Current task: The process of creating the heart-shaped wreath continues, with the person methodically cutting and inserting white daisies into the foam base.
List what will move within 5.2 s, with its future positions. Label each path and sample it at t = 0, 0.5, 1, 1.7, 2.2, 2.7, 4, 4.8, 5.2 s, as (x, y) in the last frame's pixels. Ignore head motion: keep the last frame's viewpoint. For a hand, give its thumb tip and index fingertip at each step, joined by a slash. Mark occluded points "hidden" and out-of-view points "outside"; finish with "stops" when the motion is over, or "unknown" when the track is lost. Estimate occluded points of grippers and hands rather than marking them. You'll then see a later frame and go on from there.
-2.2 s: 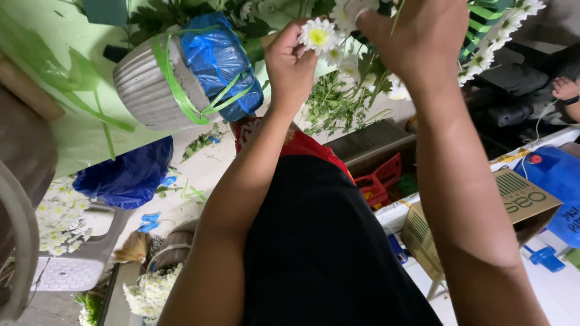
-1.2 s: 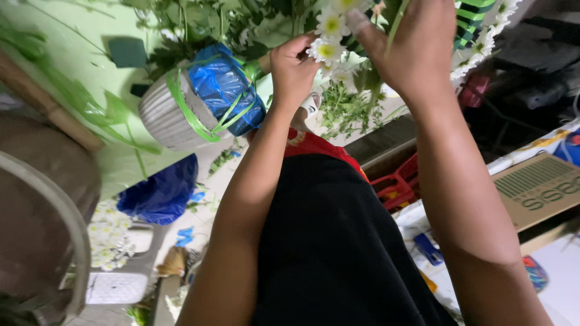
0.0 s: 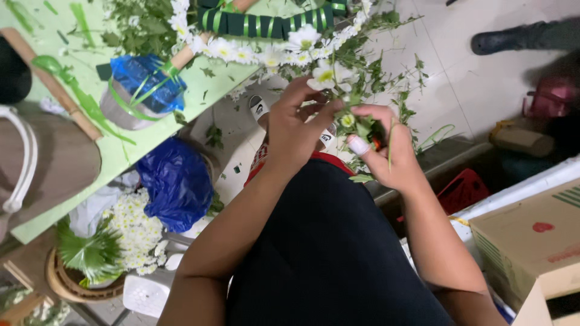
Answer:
orange-handled knife: (377, 141) (452, 99) (382, 124) hidden hidden hidden (440, 71) hidden hidden
leafy daisy sprig with buds: (352, 113) (427, 101) (412, 79) (420, 52) (409, 63) (381, 44) (406, 100) (373, 120) (396, 93)
white daisy: (326, 76) (282, 100) (336, 102) outside outside outside outside stops
white daisy: (304, 40) outside outside outside (457, 4) outside (381, 83) outside outside
left hand: (340, 104)/(328, 85) (300, 100)/(303, 94) (357, 115)/(352, 113) outside outside outside (380, 64)/(395, 66) outside outside
right hand: (349, 139)/(355, 106) (435, 81)/(479, 57) (375, 154)/(374, 123) (375, 79)/(393, 90) (368, 85)/(378, 91) (351, 75)/(363, 81) (423, 60)/(416, 55) (405, 36)/(414, 48) (424, 90)/(428, 104)

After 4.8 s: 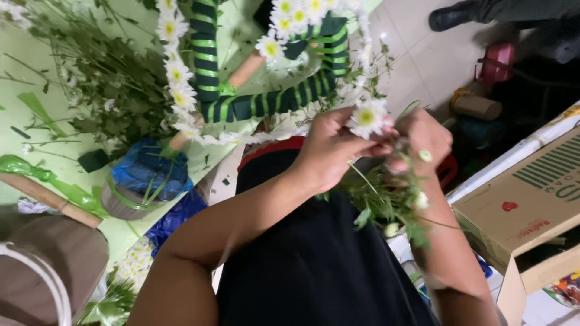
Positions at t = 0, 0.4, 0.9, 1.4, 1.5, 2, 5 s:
orange-handled knife: hidden hidden (385, 222) (372, 195) (370, 196) hidden hidden
leafy daisy sprig with buds: (394, 190) (405, 153) hidden hidden hidden hidden hidden
white daisy: (366, 118) (241, 54) (267, 45) (271, 42) (271, 42) hidden hidden
left hand: (385, 131)/(383, 122) (251, 56)/(249, 42) (264, 51)/(267, 33) (271, 45)/(275, 38) (272, 45)/(275, 38) (289, 73)/(267, 35) outside
right hand: (415, 115)/(420, 118) (432, 153)/(437, 165) (373, 207)/(374, 212) (359, 179)/(360, 179) (356, 179)/(358, 181) (363, 177)/(363, 178) unknown

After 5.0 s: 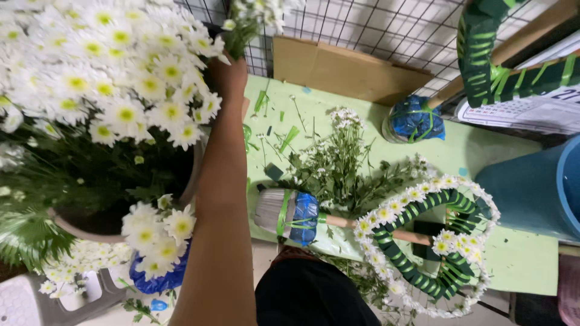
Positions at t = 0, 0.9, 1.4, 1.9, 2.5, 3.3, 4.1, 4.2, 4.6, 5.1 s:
orange-handled knife: hidden hidden (378, 307) outside outside (445, 275) (439, 283) (440, 289) (425, 303) outside
bunch of long-stemmed white daisies: (246, 23) (352, 160) (467, 308) (413, 303) (408, 231) (354, 193) (339, 117) (343, 132) (342, 167) (342, 167)
sprig of white daisies: hidden hidden hidden hidden hidden (454, 250) (441, 253) (437, 259) (425, 269) outside
white daisy: hidden hidden hidden hidden hidden hidden (429, 193) (431, 203) (416, 227) (443, 259)
white daisy: hidden hidden hidden hidden hidden hidden hidden hidden (433, 255) (518, 314)
small half-open white daisy: hidden hidden hidden hidden hidden hidden hidden hidden (457, 264) outside

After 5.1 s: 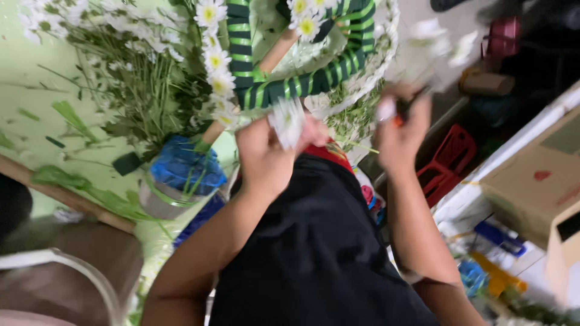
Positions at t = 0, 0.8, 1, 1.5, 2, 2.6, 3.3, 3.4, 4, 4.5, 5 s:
orange-handled knife: (402, 110) (413, 18) (406, 11) outside outside outside outside (453, 15) (397, 150) (414, 168) (379, 185)
sprig of white daisies: (421, 72) outside outside outside outside outside outside outside (363, 137) (429, 140) (372, 148)
white daisy: (286, 122) (278, 29) outside outside outside outside outside outside hidden hidden hidden
white daisy: (428, 36) outside outside outside outside outside outside outside (332, 143) (273, 203) (340, 188)
small half-open white daisy: (464, 47) outside outside outside outside outside outside outside (368, 103) (472, 117) (364, 117)
left hand: (310, 120)/(311, 124) (293, 28)/(288, 27) (275, 4)/outside (299, 4)/outside (290, 8)/outside (291, 8)/outside (332, 16)/outside (381, 23)/(369, 8) (326, 172)/(343, 153) (298, 199)/(299, 198) (363, 199)/(355, 190)
right hand: (373, 101)/(388, 93) (385, 28)/(382, 31) (377, 23)/(378, 18) (408, 6)/(406, 5) outside outside outside (422, 20)/(416, 14) (362, 159)/(360, 149) (404, 147)/(401, 149) (385, 205)/(373, 178)

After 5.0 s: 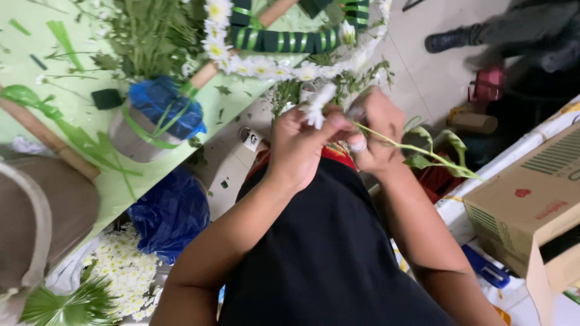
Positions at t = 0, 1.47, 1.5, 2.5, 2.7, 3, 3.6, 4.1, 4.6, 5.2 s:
orange-handled knife: (357, 116) outside outside (405, 24) (415, 35) (379, 59) (402, 7) outside outside (416, 123)
sprig of white daisies: (353, 72) hidden hidden outside (383, 5) (391, 17) outside outside outside hidden
white daisy: (317, 106) outside outside hidden hidden hidden hidden hidden hidden hidden
small half-open white daisy: (348, 33) hidden hidden outside (334, 25) (359, 31) (359, 8) outside outside hidden
left hand: (339, 119)/(333, 111) outside outside outside (350, 19)/(347, 11) (365, 49)/(358, 42) (378, 7)/(365, 5) outside outside (319, 4)/outside
right hand: (361, 131)/(352, 117) outside outside (390, 23)/(384, 21) (395, 31)/(393, 23) (386, 71)/(372, 69) (402, 14)/(391, 22) outside outside (402, 107)/(399, 111)

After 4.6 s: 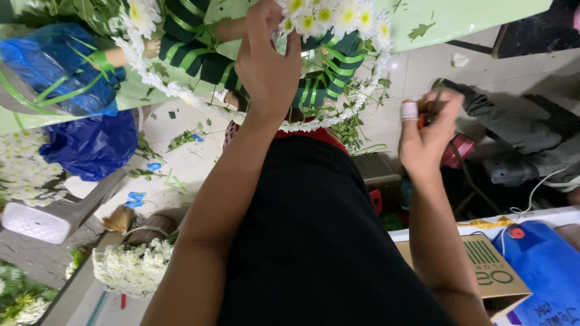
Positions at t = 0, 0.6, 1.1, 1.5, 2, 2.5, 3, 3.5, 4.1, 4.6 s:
orange-handled knife: (428, 114) (352, 185) (319, 191) (277, 199) outside (24, 63) (177, 112) (268, 176) (221, 178) (255, 188)
sprig of white daisies: hidden hidden hidden outside outside outside (134, 11) (282, 134) (273, 105) (232, 67)
white daisy: hidden hidden hidden hidden hidden hidden hidden outside (183, 126) (206, 121)
left hand: (289, 28)/(272, 18) (288, 61)/(247, 4) outside outside outside (28, 59)/outside (55, 53)/(43, 14) (43, 183)/(37, 174) (210, 162)/(205, 150) (222, 148)/(220, 134)
right hand: (410, 102)/(428, 104) (349, 165)/(347, 163) (298, 181)/(302, 175) (299, 168)/(301, 166) outside outside (149, 103)/(169, 77) (242, 150)/(257, 140) (205, 215)/(233, 177) (229, 185)/(267, 133)

